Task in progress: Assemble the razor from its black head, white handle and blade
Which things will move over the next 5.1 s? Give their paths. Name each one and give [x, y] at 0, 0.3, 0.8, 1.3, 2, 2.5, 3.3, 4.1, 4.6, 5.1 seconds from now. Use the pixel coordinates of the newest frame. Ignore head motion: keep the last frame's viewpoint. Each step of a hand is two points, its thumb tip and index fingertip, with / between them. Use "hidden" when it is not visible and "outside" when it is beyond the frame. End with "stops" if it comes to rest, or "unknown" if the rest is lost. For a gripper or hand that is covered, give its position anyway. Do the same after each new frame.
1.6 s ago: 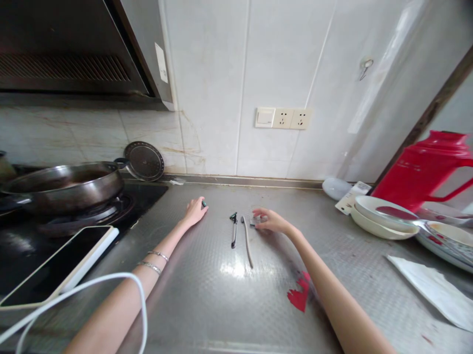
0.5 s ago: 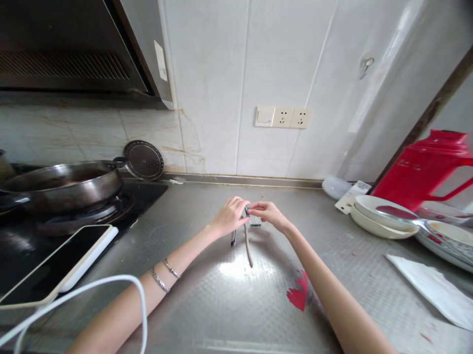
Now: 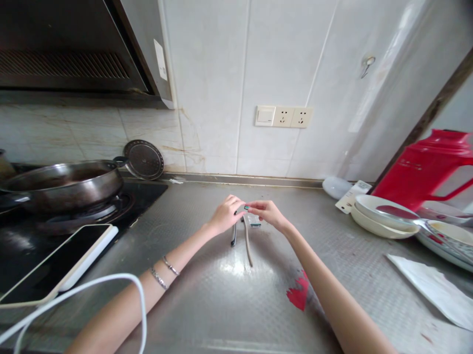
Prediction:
black and silver razor handle: [234, 233] [234, 233] [234, 233] [234, 233] [235, 232] [267, 232] [311, 232] [314, 237] stops
white toothbrush: [247, 241] [247, 241] [247, 241] [247, 241] [247, 241] [247, 241] [250, 236] [279, 222] [328, 230] [324, 237]
green razor blade cartridge: [245, 208] [246, 207] [254, 217] [253, 221] hidden hidden [257, 222] stops
black razor head: hidden hidden hidden hidden [233, 215] [261, 216] [303, 218] stops
left hand: [246, 213]/[248, 206] [243, 210]/[244, 209] [242, 211]/[242, 207] [241, 211]/[241, 209] [233, 191]/[234, 197] [234, 201]/[234, 204] [253, 242]/[247, 244] [287, 226]/[281, 237] [252, 224]/[253, 210] [253, 227]/[255, 214]
right hand: [248, 210]/[244, 207] [248, 210]/[247, 209] [259, 217]/[257, 217] [258, 221]/[256, 219] [233, 232]/[237, 239] unknown

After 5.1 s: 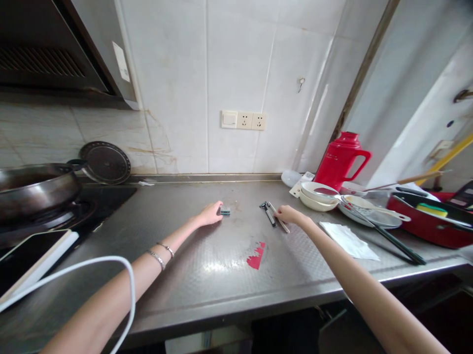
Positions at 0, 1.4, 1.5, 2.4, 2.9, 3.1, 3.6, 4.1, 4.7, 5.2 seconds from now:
clear plastic blade case: [225, 210] [287, 214] [286, 214] stops
green razor blade cartridge: [225, 211] [288, 214] [286, 214] stops
left hand: [222, 217]/[224, 206] [192, 203]/[194, 202] [188, 203]/[191, 203] [189, 207]/[187, 215] [195, 214]/[195, 219] stops
right hand: [275, 214]/[280, 220] [291, 220]/[285, 210] [290, 220]/[284, 210] [235, 203]/[239, 211] [228, 212]/[231, 217] [228, 213]/[231, 218] [228, 214]/[231, 219] [229, 212]/[232, 217] [270, 215]/[279, 221] [269, 220]/[276, 225]

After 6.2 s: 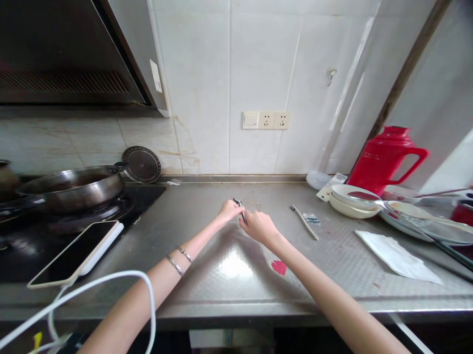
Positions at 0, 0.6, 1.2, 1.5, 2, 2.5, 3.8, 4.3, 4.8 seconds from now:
black and silver razor handle: [242, 212] [225, 219] stops
white toothbrush: [305, 222] [304, 222] [302, 221] [273, 223] [240, 223] stops
clear plastic blade case: [312, 218] [312, 218] [312, 218] [312, 218] [312, 218] hidden [262, 217] [252, 214] [248, 217]
green razor blade cartridge: [312, 218] [312, 218] [312, 218] [312, 218] [312, 218] hidden [262, 217] [253, 214] [248, 217]
black razor head: [236, 202] [226, 206] stops
left hand: [243, 209]/[237, 216] [229, 216]/[224, 219] [229, 217]/[222, 224] [230, 218]/[224, 222] [230, 219]/[226, 220] [219, 206]/[214, 215] [263, 226]/[259, 211] [254, 222]/[249, 212] [248, 222]/[243, 215]
right hand: [244, 219]/[247, 219] [298, 219]/[302, 222] [301, 225]/[307, 233] [273, 225]/[277, 233] [241, 226]/[244, 230] [292, 212]/[285, 207] [272, 223]/[255, 204] [269, 220]/[258, 202] [272, 218]/[264, 205]

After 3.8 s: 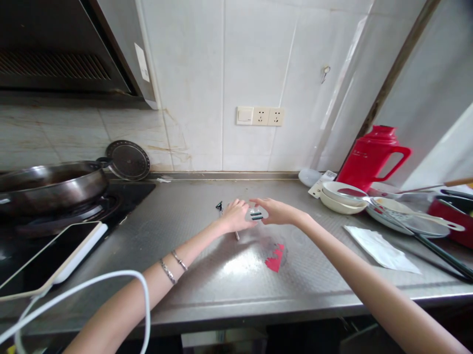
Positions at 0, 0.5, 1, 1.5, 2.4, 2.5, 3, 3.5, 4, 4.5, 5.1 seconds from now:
clear plastic blade case: [256, 214] [245, 212] [241, 214] stops
green razor blade cartridge: [256, 214] [246, 212] [241, 214] stops
left hand: [257, 224]/[252, 209] [247, 220]/[242, 209] [241, 220]/[237, 212] [207, 205]/[206, 210] [205, 211]/[205, 216] [205, 211]/[205, 216] [206, 211]/[205, 216] [205, 211]/[205, 216] [205, 212]/[205, 216] [208, 210]/[207, 214] [224, 212]/[219, 214]
right hand: [265, 220]/[249, 202] [262, 218]/[252, 200] [265, 215]/[257, 203] [258, 200]/[262, 207] [256, 207]/[258, 213] [255, 207]/[258, 213] [244, 219]/[240, 206] [243, 220]/[241, 206] [259, 202]/[263, 211] [260, 207]/[263, 215] [260, 207]/[263, 215]

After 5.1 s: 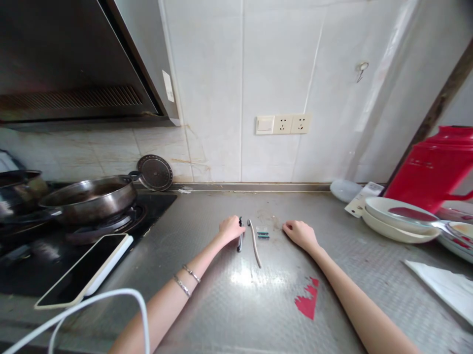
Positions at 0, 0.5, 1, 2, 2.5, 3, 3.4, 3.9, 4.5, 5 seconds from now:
black and silver razor handle: [240, 236] [228, 219] [228, 221] [235, 209] [239, 210] [237, 208] [237, 209] [233, 206] stops
black razor head: [240, 220] [234, 207] [233, 210] [240, 200] [243, 202] [241, 200] [242, 200] [244, 196] [235, 218] [236, 218]
left hand: [244, 229]/[239, 231] [233, 209]/[235, 214] [231, 210]/[232, 217] [239, 204]/[239, 215] [243, 206]/[242, 220] [242, 205]/[241, 218] [242, 206]/[240, 219] [237, 202]/[236, 215] [231, 196]/[232, 208] [232, 199]/[238, 206]
right hand: [286, 226]/[289, 234] [286, 225]/[289, 235] [286, 225]/[289, 235] [273, 208]/[271, 216] [246, 203]/[243, 204] [245, 201]/[242, 201] [246, 202]/[243, 202] [246, 197]/[244, 197] [239, 216]/[237, 211] [254, 234]/[260, 243]

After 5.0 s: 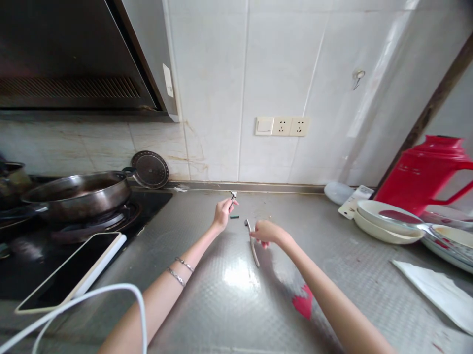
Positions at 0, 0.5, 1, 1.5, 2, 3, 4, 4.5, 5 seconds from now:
black and silver razor handle: [231, 203] [232, 209] [232, 221] [236, 222] [236, 223] [235, 222] [232, 217] [235, 218] [236, 216]
white toothbrush: [252, 242] [254, 235] [258, 214] [260, 211] [259, 212] [260, 213] [256, 221] [256, 234] [256, 227]
left hand: [232, 198]/[237, 206] [238, 211]/[236, 211] [239, 222]/[238, 221] [243, 223]/[244, 224] [245, 224]/[245, 225] [245, 223]/[244, 225] [233, 213]/[239, 218] [240, 219]/[241, 220] [240, 218]/[240, 219]
right hand: [252, 234]/[258, 244] [254, 232]/[255, 240] [258, 215]/[253, 215] [260, 213]/[256, 213] [259, 213]/[254, 212] [261, 215]/[255, 213] [254, 225]/[248, 219] [252, 241]/[246, 226] [252, 240]/[250, 220]

